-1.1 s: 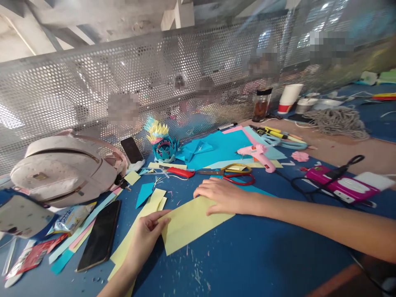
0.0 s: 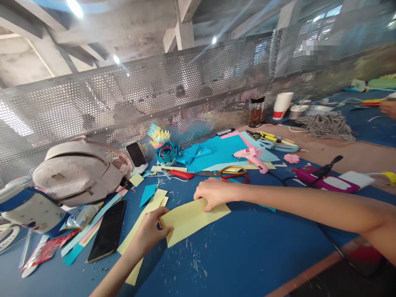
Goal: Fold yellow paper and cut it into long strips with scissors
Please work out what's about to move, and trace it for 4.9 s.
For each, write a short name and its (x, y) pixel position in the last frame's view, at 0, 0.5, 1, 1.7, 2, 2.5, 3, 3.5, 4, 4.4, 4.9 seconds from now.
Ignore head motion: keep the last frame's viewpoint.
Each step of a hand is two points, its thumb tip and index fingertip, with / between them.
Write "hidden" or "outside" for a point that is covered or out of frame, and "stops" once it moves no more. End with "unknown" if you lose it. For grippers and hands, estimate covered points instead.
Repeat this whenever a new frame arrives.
folded yellow paper sheet: (192, 219) (190, 228) (191, 226) (192, 217) (191, 217) (191, 216) (191, 216) (191, 215) (191, 215) (190, 220) (187, 222)
left hand: (170, 226)/(172, 219) (164, 230)/(174, 230) (165, 231)/(172, 232) (174, 218)/(176, 207) (174, 218)/(176, 206) (174, 217)/(176, 209) (174, 216)/(175, 211) (174, 216)/(175, 211) (173, 215)/(174, 211) (172, 217)/(176, 216) (172, 219)/(175, 221)
right hand: (207, 210)/(202, 206) (213, 208)/(212, 216) (208, 208)/(208, 212) (203, 196)/(200, 198) (202, 196)/(198, 197) (202, 196)/(198, 196) (202, 196)/(198, 196) (201, 196)/(198, 196) (201, 195)/(200, 197) (199, 207)/(198, 204) (198, 211)/(194, 212)

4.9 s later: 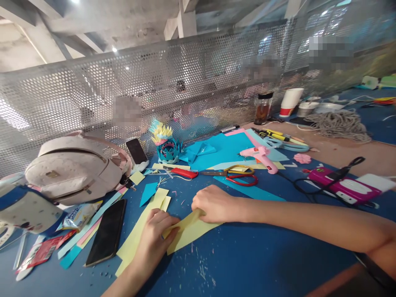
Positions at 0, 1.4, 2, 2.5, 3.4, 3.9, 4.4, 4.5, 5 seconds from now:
folded yellow paper sheet: (193, 227) (193, 234) (201, 230) (204, 230) (196, 207) (197, 210) (196, 208) (196, 208) (196, 212)
left hand: (177, 223)/(180, 225) (158, 257)/(172, 244) (157, 252)/(174, 243) (181, 247)/(183, 235) (175, 214)/(178, 214) stops
right hand: (205, 215)/(201, 216) (194, 243)/(192, 222) (229, 209)/(227, 208) (225, 240)/(209, 220) (211, 194)/(206, 189) (212, 195)/(206, 190) stops

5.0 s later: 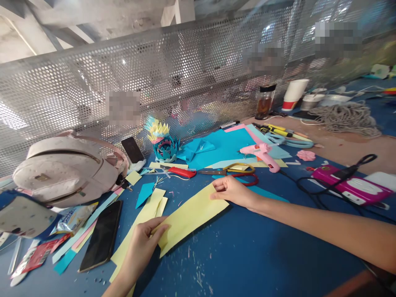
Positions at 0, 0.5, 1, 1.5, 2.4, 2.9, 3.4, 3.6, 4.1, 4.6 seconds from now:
folded yellow paper sheet: (192, 215) (192, 217) (190, 216) (190, 218) (188, 232) (190, 232) (193, 237) (193, 237) (197, 233) (199, 234)
left hand: (169, 222)/(173, 218) (169, 222)/(173, 218) (169, 222)/(173, 220) (168, 223)/(173, 222) (170, 234)/(173, 232) (166, 239)/(171, 243) (170, 240)/(176, 237) (170, 246)/(178, 239) (167, 248)/(177, 235) (165, 246)/(177, 237)
right hand: (209, 200)/(203, 193) (209, 201)/(204, 194) (208, 197)/(205, 194) (207, 198)/(204, 194) (205, 216)/(203, 217) (215, 208)/(212, 215) (218, 213)/(218, 220) (216, 224)/(210, 225) (234, 216)/(215, 206) (234, 214)/(221, 208)

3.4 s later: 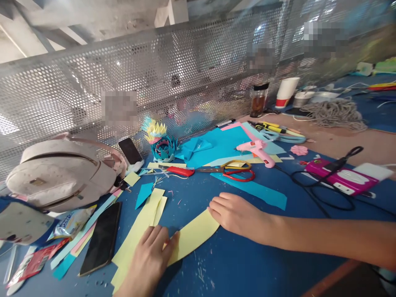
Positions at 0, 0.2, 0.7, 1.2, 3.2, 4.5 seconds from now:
folded yellow paper sheet: (194, 233) (194, 233) (197, 230) (199, 230) (205, 237) (196, 236)
left hand: (171, 238)/(177, 234) (171, 244)/(179, 236) (169, 246)/(178, 233) (166, 243)/(177, 235) (200, 202)/(198, 220) (200, 211)/(184, 224)
right hand: (217, 208)/(218, 216) (215, 220)/(210, 222) (233, 211)/(214, 202) (233, 208)/(220, 204) (200, 199)/(197, 192) (208, 204)/(201, 197)

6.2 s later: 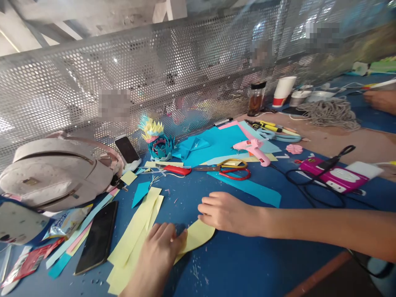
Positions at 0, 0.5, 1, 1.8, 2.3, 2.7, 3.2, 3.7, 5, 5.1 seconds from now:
folded yellow paper sheet: (196, 235) (203, 229) (203, 228) (189, 234) (189, 240) (184, 243) (182, 240) (184, 239) (187, 240) (187, 239)
left hand: (176, 234)/(186, 231) (180, 234)/(184, 235) (176, 235)/(185, 232) (166, 236)/(179, 236) (158, 274)/(173, 250) (157, 273)/(170, 250) (153, 271)/(168, 247) (152, 265)/(168, 247) (169, 244)/(178, 236) (169, 244)/(177, 236)
right hand: (205, 214)/(210, 219) (220, 206)/(214, 208) (237, 203)/(221, 206) (211, 207)/(212, 217) (210, 232)/(209, 224) (177, 273)/(172, 237) (188, 256)/(180, 225) (195, 262)/(179, 228) (193, 228)/(191, 234) (193, 227)/(191, 235)

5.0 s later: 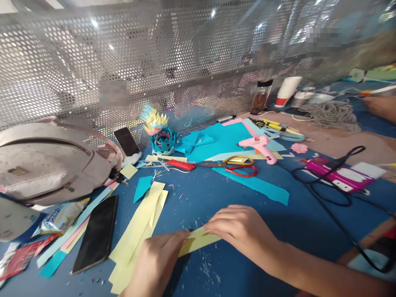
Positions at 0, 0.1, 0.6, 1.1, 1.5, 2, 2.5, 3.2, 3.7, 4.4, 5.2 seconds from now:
folded yellow paper sheet: (202, 238) (201, 238) (200, 236) (199, 243) (201, 243) (208, 241) (215, 236) (189, 209) (194, 185) (220, 149) (210, 155)
narrow yellow paper strip: hidden hidden hidden hidden hidden hidden hidden hidden (184, 175) (180, 176) (165, 198)
left hand: (181, 243)/(190, 234) (181, 243)/(190, 235) (183, 257)/(194, 241) (189, 260)/(193, 252) (188, 260)/(194, 250) (187, 261)/(195, 250) (188, 260)/(201, 250) (170, 218)/(169, 204) (156, 206)/(156, 187) (177, 178)/(172, 163) (233, 165)/(227, 159)
right hand: (208, 226)/(205, 233) (208, 226)/(205, 233) (210, 233)/(204, 236) (201, 264)/(193, 237) (198, 278)/(185, 232) (226, 257)/(216, 219) (261, 247)/(242, 218) (225, 182)/(216, 177) (221, 158)/(222, 163) (240, 146)/(240, 154) (218, 182)/(214, 183)

